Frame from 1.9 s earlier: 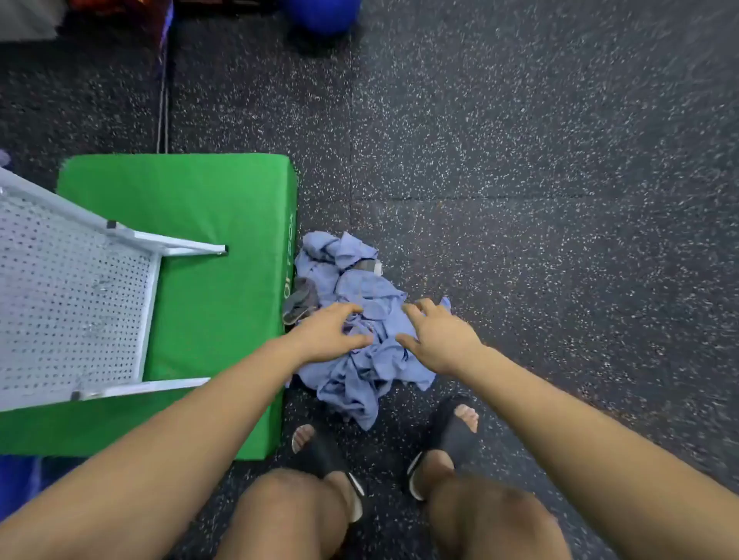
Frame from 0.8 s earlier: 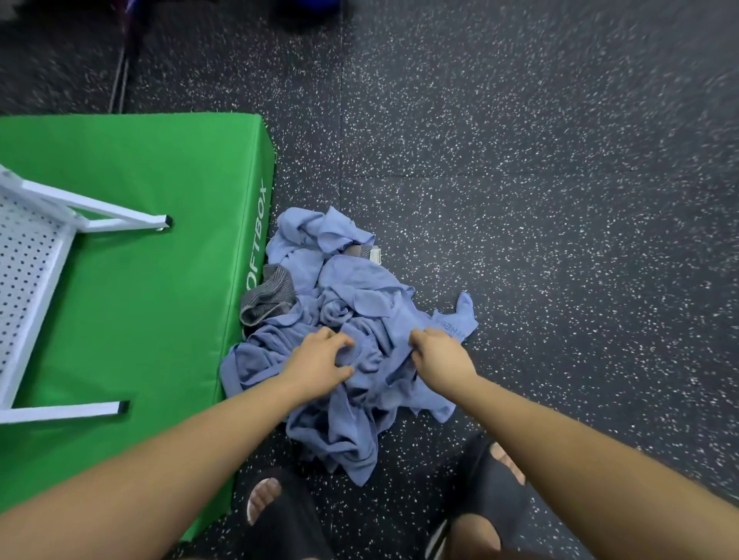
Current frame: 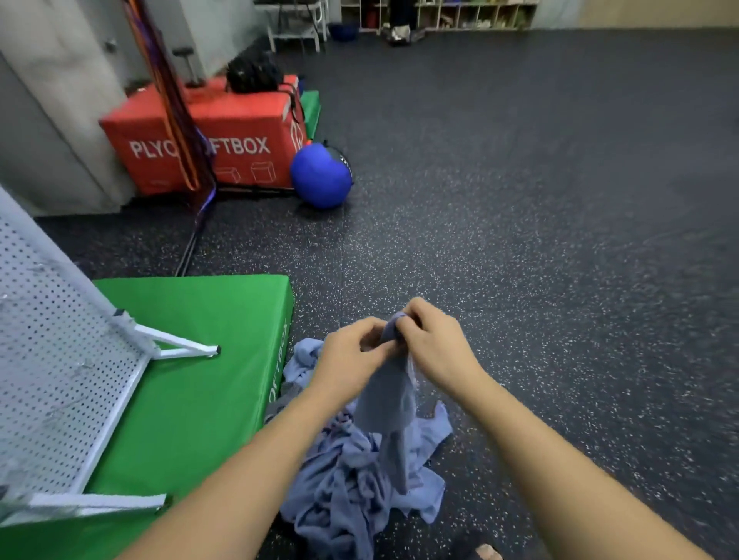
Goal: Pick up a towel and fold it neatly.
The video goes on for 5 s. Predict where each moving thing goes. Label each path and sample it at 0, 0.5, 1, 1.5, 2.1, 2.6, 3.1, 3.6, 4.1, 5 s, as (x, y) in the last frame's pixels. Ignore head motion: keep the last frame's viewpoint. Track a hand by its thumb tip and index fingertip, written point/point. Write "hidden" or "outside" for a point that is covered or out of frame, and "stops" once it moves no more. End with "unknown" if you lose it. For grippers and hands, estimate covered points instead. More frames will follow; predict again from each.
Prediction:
blue towel: (389, 398) (383, 355) (365, 345) (360, 348) (369, 438) (369, 438) (368, 448) (376, 439) (355, 385) (357, 368)
left hand: (398, 345)/(396, 339) (386, 300)/(366, 315) (304, 309)/(299, 293) (311, 310)/(323, 304) (343, 403)/(343, 402) (349, 486)/(344, 474) (361, 493)/(360, 483) (359, 443)/(361, 439) (356, 341)/(358, 325) (355, 311)/(364, 285)
right hand: (403, 321)/(406, 332) (383, 280)/(387, 293) (411, 288)/(413, 299) (383, 317)/(377, 273) (368, 352)/(362, 337) (370, 377)/(366, 369) (366, 381)/(358, 371) (369, 378)/(357, 370) (339, 370)/(365, 342) (367, 303)/(377, 316)

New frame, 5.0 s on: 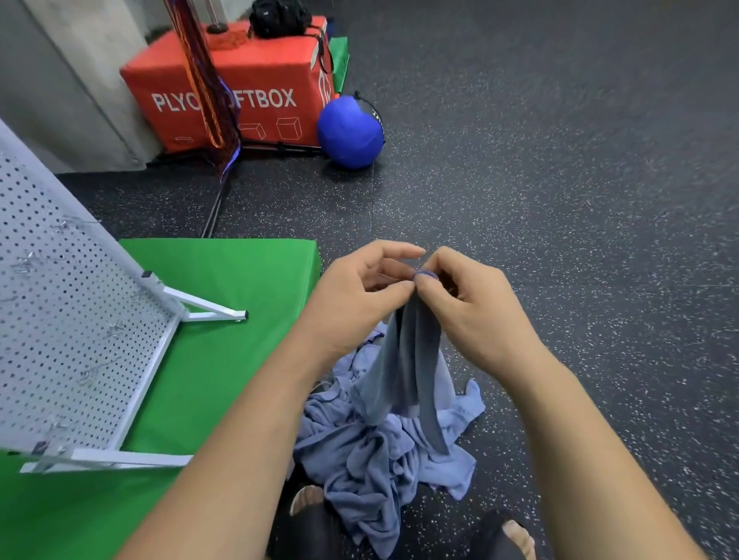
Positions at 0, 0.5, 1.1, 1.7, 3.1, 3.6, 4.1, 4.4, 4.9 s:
blue towel: (410, 358) (381, 344) (357, 312) (381, 306) (403, 335) (425, 332) (443, 336) (449, 329) (446, 320)
left hand: (406, 290)/(417, 258) (392, 276)/(396, 271) (283, 220)/(282, 225) (328, 228)/(324, 237) (394, 258)/(406, 248) (417, 280)/(413, 270) (431, 298)/(438, 283) (434, 301)/(442, 301) (433, 331)/(422, 330)
right hand: (421, 280)/(434, 297) (384, 325)/(401, 303) (453, 285)/(457, 297) (442, 243)/(439, 245) (412, 253)/(420, 251) (424, 242)/(437, 247) (437, 239)/(439, 244) (460, 233)/(461, 238) (478, 223)/(483, 229)

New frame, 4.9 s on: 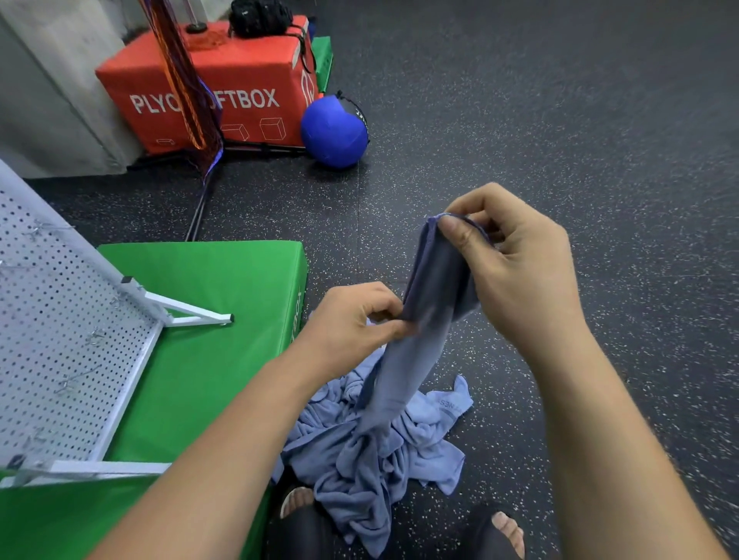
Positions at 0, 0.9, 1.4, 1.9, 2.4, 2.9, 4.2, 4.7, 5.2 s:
blue towel: (421, 318) (375, 335) (390, 326) (402, 291) (387, 363) (393, 354) (406, 342) (393, 321) (377, 377)
left hand: (412, 329)/(401, 328) (379, 306)/(368, 296) (366, 321)/(366, 304) (333, 334)/(337, 321) (356, 308)/(363, 302) (364, 342)/(370, 329) (367, 331)/(364, 324) (348, 289)/(339, 296) (365, 301)/(353, 303)
right hand: (449, 220)/(454, 226) (391, 273)/(403, 244) (425, 275)/(423, 279) (493, 232)/(493, 232) (379, 327)/(385, 276) (407, 309)/(407, 301) (406, 295)/(416, 295) (421, 295)/(425, 275) (359, 316)/(374, 310)

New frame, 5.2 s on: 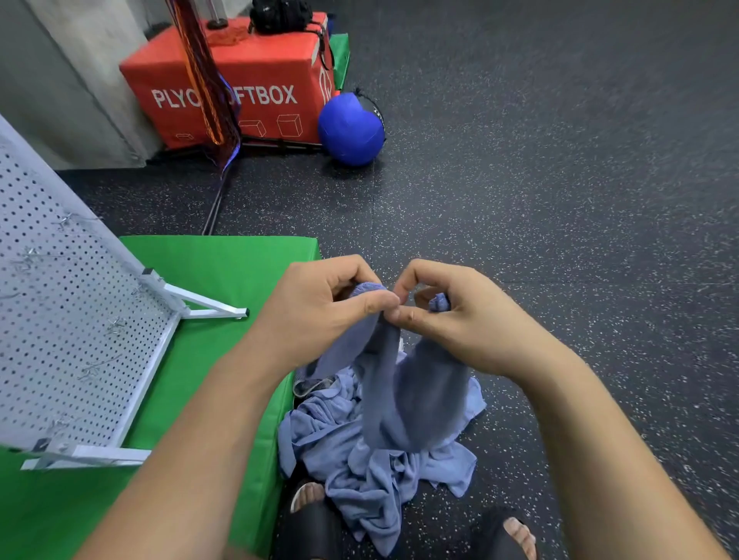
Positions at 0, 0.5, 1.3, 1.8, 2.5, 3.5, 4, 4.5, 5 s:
blue towel: (404, 375) (422, 354) (393, 339) (408, 379) (395, 328) (395, 332) (426, 331) (433, 310) (429, 325)
left hand: (394, 299)/(381, 301) (399, 299)/(387, 303) (314, 279)/(323, 283) (382, 317)/(384, 319) (386, 293)/(376, 262) (387, 284)/(391, 261) (383, 304)/(376, 280) (387, 292)/(409, 294) (387, 290)/(381, 292)
right hand: (387, 314)/(402, 308) (414, 304)/(425, 302) (476, 268)/(496, 291) (437, 288)/(444, 311) (408, 293)/(417, 291) (400, 285)/(399, 277) (429, 264)/(436, 265) (451, 245)/(464, 249) (442, 252)/(455, 251)

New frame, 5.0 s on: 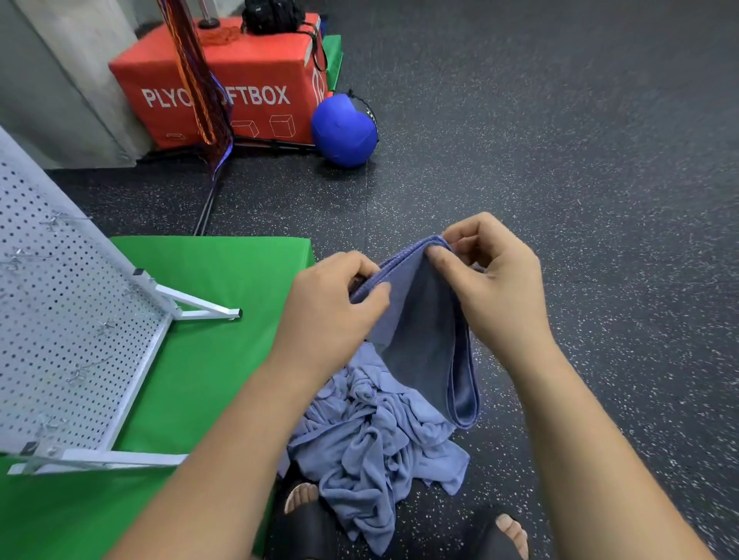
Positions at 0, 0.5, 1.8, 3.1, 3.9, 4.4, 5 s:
blue towel: (421, 323) (392, 294) (432, 314) (396, 324) (392, 313) (278, 324) (210, 341)
left hand: (381, 288)/(374, 291) (351, 268)/(354, 261) (383, 344)/(369, 331) (379, 267)/(369, 273) (343, 282)/(338, 272) (266, 333)/(278, 330) (195, 343)/(187, 341)
right hand: (434, 251)/(447, 250) (448, 248)/(455, 247) (459, 245)/(468, 243) (418, 264)/(436, 270) (392, 290)/(399, 273) (283, 298)/(297, 293) (226, 351)/(235, 334)

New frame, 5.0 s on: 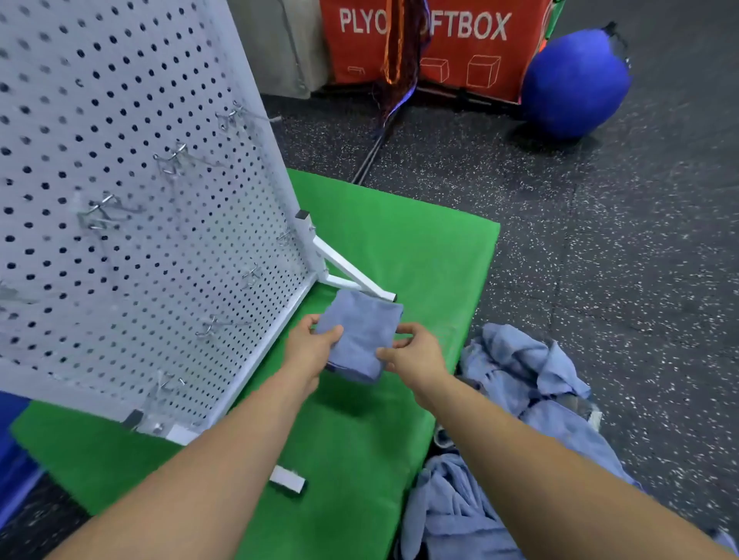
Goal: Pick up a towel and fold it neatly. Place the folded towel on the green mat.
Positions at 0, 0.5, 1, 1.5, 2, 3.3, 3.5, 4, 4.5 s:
blue towel: (359, 333) (343, 323) (342, 330) stops
blue towel: hidden hidden hidden (464, 514) (490, 525) hidden hidden hidden hidden
left hand: (341, 329)/(332, 323) (334, 323)/(317, 304) (453, 379)/(448, 360) (469, 516)/(457, 459) (473, 496)/(492, 462) unknown
right hand: (379, 357)/(392, 336) (372, 353)/(374, 334) (487, 396)/(481, 391) (517, 506)/(524, 488) (511, 538)/(506, 466) unknown

